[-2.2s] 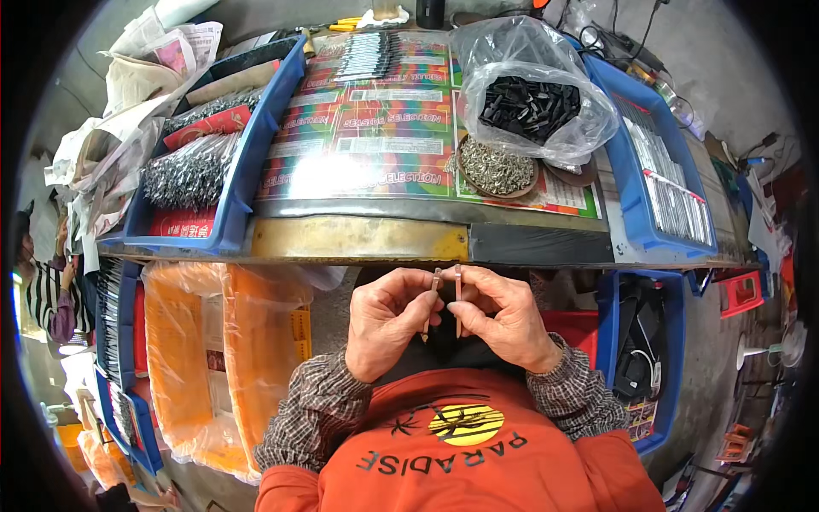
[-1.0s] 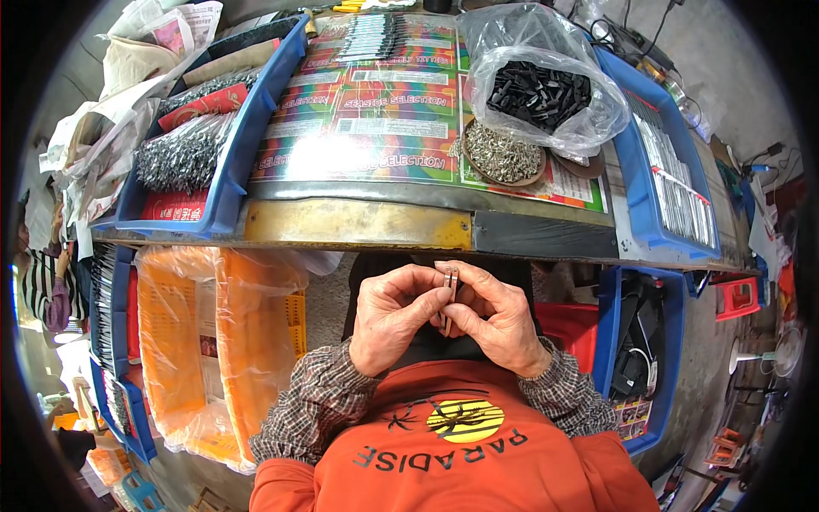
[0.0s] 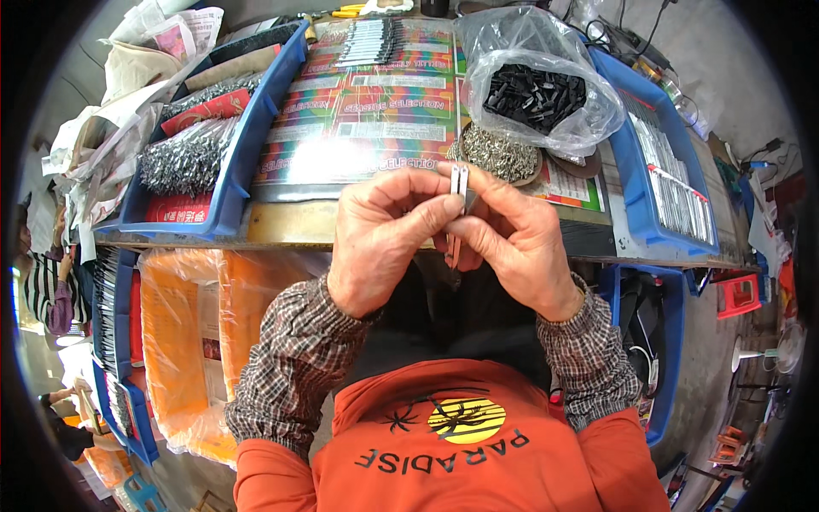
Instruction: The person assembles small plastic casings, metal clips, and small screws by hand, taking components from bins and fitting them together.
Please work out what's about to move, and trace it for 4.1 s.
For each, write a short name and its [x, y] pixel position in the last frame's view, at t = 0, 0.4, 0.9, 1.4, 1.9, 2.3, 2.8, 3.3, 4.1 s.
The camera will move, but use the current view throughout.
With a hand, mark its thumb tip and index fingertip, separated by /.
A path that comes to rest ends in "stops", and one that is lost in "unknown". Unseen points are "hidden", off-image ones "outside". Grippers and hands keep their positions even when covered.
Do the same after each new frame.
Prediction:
slim metal leg piece: [453, 205] [456, 153] [455, 291] [463, 263] [438, 269] [428, 257] [429, 259] [444, 284] [447, 304]
slim metal leg piece: [462, 205] [464, 154] [461, 297] [468, 265] [440, 272] [431, 260] [432, 262] [446, 287] [449, 307]
black plastic casing: hidden hidden hidden hidden hidden hidden [553, 116] [495, 252] [471, 289]
left hand: [453, 202]/[460, 194] [456, 145]/[462, 136] [464, 273]/[471, 266] [466, 279]/[460, 263] [443, 277]/[441, 263] [434, 264]/[432, 254] [434, 267]/[431, 258] [444, 289]/[447, 278] [448, 310]/[450, 297]
right hand: [453, 225]/[446, 165] [454, 171]/[450, 107] [481, 261]/[468, 248] [476, 265]/[472, 256] [523, 173]/[523, 167] [539, 115]/[544, 101] [552, 113]/[558, 113] [513, 250]/[510, 245] [487, 280]/[486, 278]

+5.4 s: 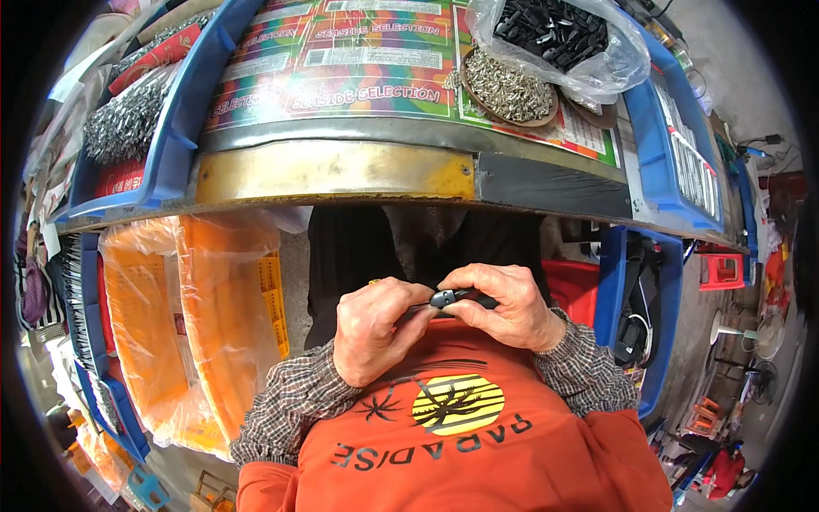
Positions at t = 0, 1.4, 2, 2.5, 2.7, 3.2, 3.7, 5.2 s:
slim metal leg piece: [420, 306] [430, 315] hidden hidden hidden hidden hidden [417, 265]
slim metal leg piece: [421, 308] [431, 317] hidden hidden hidden hidden hidden [418, 267]
black plastic casing: [444, 298] [445, 309] [446, 298] [452, 280] [446, 257] [430, 243] [433, 245] [440, 254]
left hand: [424, 308]/[428, 296] [430, 322]/[428, 307] [429, 310]/[432, 295] [431, 290]/[435, 274] [426, 269]/[431, 255] [414, 254]/[415, 239] [415, 256]/[419, 242] [421, 266]/[420, 254]
right hand: [448, 306]/[446, 284] [447, 317]/[445, 305] [450, 309]/[446, 289] [455, 293]/[454, 266] [510, 205]/[513, 187] [524, 136]/[525, 118] [521, 135]/[523, 125] [507, 184]/[511, 175]

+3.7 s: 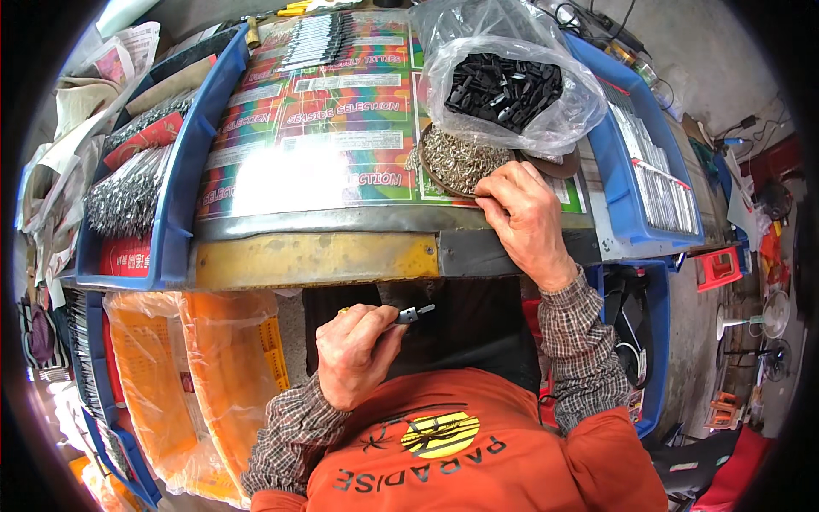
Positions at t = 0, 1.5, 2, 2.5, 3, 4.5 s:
black plastic casing: [409, 315] [415, 323] [421, 332] stops
small silver screw: hidden [463, 255] [427, 325] hidden hidden [422, 321]
left hand: [395, 326]/[395, 315] [400, 335]/[397, 326] [408, 344]/[410, 332] [405, 345]/[407, 329] [406, 341]/[407, 325] [407, 341]/[413, 326]
right hand: [483, 201]/[483, 192] [469, 255]/[472, 247] [438, 327]/[438, 319] [435, 332]/[430, 319] [430, 331]/[428, 320] [424, 323]/[419, 323]

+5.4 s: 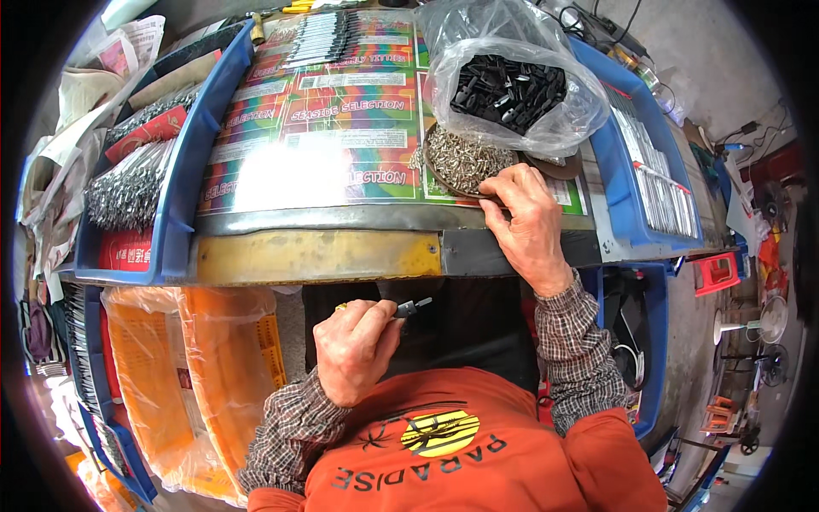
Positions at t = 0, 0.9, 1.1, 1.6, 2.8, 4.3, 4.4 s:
black plastic casing: [408, 307] [415, 320] [415, 324] [410, 323] [413, 326] [402, 320] [403, 318]
left hand: [392, 319]/[393, 308] [399, 330]/[398, 319] [401, 333]/[399, 319] [397, 331]/[393, 322] [405, 337]/[402, 324] [394, 326]/[393, 313] [396, 328]/[395, 314]
right hand: [485, 203]/[486, 189] [442, 303]/[446, 291] [434, 317]/[439, 306] [491, 212]/[494, 207] [427, 324]/[432, 316] [424, 329]/[416, 315] [420, 326]/[416, 306]

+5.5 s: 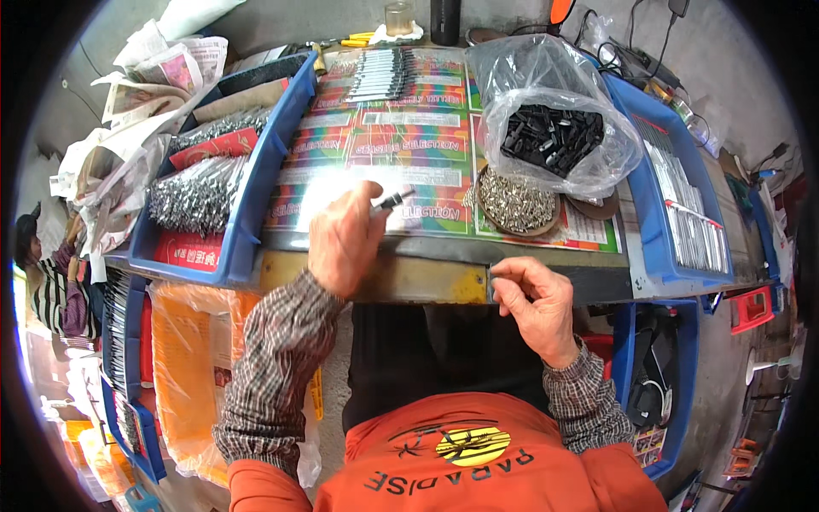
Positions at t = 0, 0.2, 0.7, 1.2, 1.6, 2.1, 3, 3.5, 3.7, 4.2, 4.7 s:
slim metal leg piece: [377, 207] [372, 164] [364, 96] stops
slim metal leg piece: [379, 210] [372, 167] [364, 99] stops
black plastic casing: [394, 200] [370, 139] [387, 104] [393, 103] stops
slim metal leg piece: hidden hidden hidden hidden hidden hidden hidden hidden [222, 149] [313, 170] [412, 277]
left hand: [382, 211]/[377, 193] [357, 151]/[353, 140] [373, 109]/[375, 101] [377, 103]/[384, 98] [355, 167]/[364, 160] [227, 162]/[226, 160] [221, 153]/[216, 148] [207, 156]/[202, 149] [207, 152]/[201, 149] [301, 183]/[305, 179] [406, 277]/[410, 269]
right hand: [494, 284]/[493, 271] [492, 286]/[491, 275] [489, 300]/[492, 285] [489, 298]/[492, 284] [499, 291]/[500, 281] [499, 281]/[499, 274] [548, 282]/[552, 275] [677, 230]/[681, 228] [672, 233]/[680, 231] [672, 231]/[675, 234] [656, 245]/[652, 237]

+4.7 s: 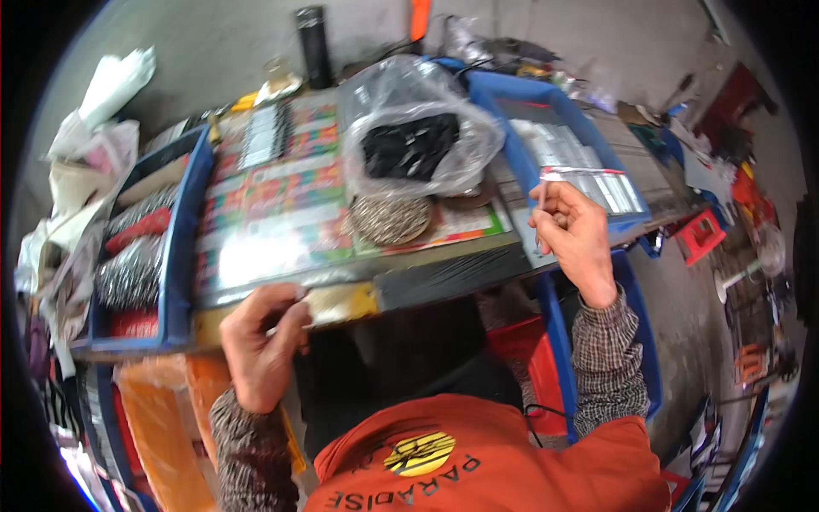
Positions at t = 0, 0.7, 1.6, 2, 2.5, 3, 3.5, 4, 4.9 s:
slim metal leg piece: [305, 305] [360, 351] [373, 347] [372, 343] [369, 374] [375, 328] [375, 317] [365, 320] [357, 325]
slim metal leg piece: [540, 211] [378, 347] [379, 345] [376, 358] [373, 375] [379, 329] [379, 319] [367, 322] [360, 327]
left hand: [300, 306]/[301, 298] [359, 347]/[362, 336] [370, 346]/[374, 337] [369, 340]/[373, 331] [376, 362]/[382, 359] [383, 337]/[374, 323] [379, 330]/[372, 314] [365, 330]/[358, 318] [356, 332]/[353, 323]
right hand: [535, 210]/[530, 206] [374, 363]/[360, 326] [377, 359]/[358, 318] unknown

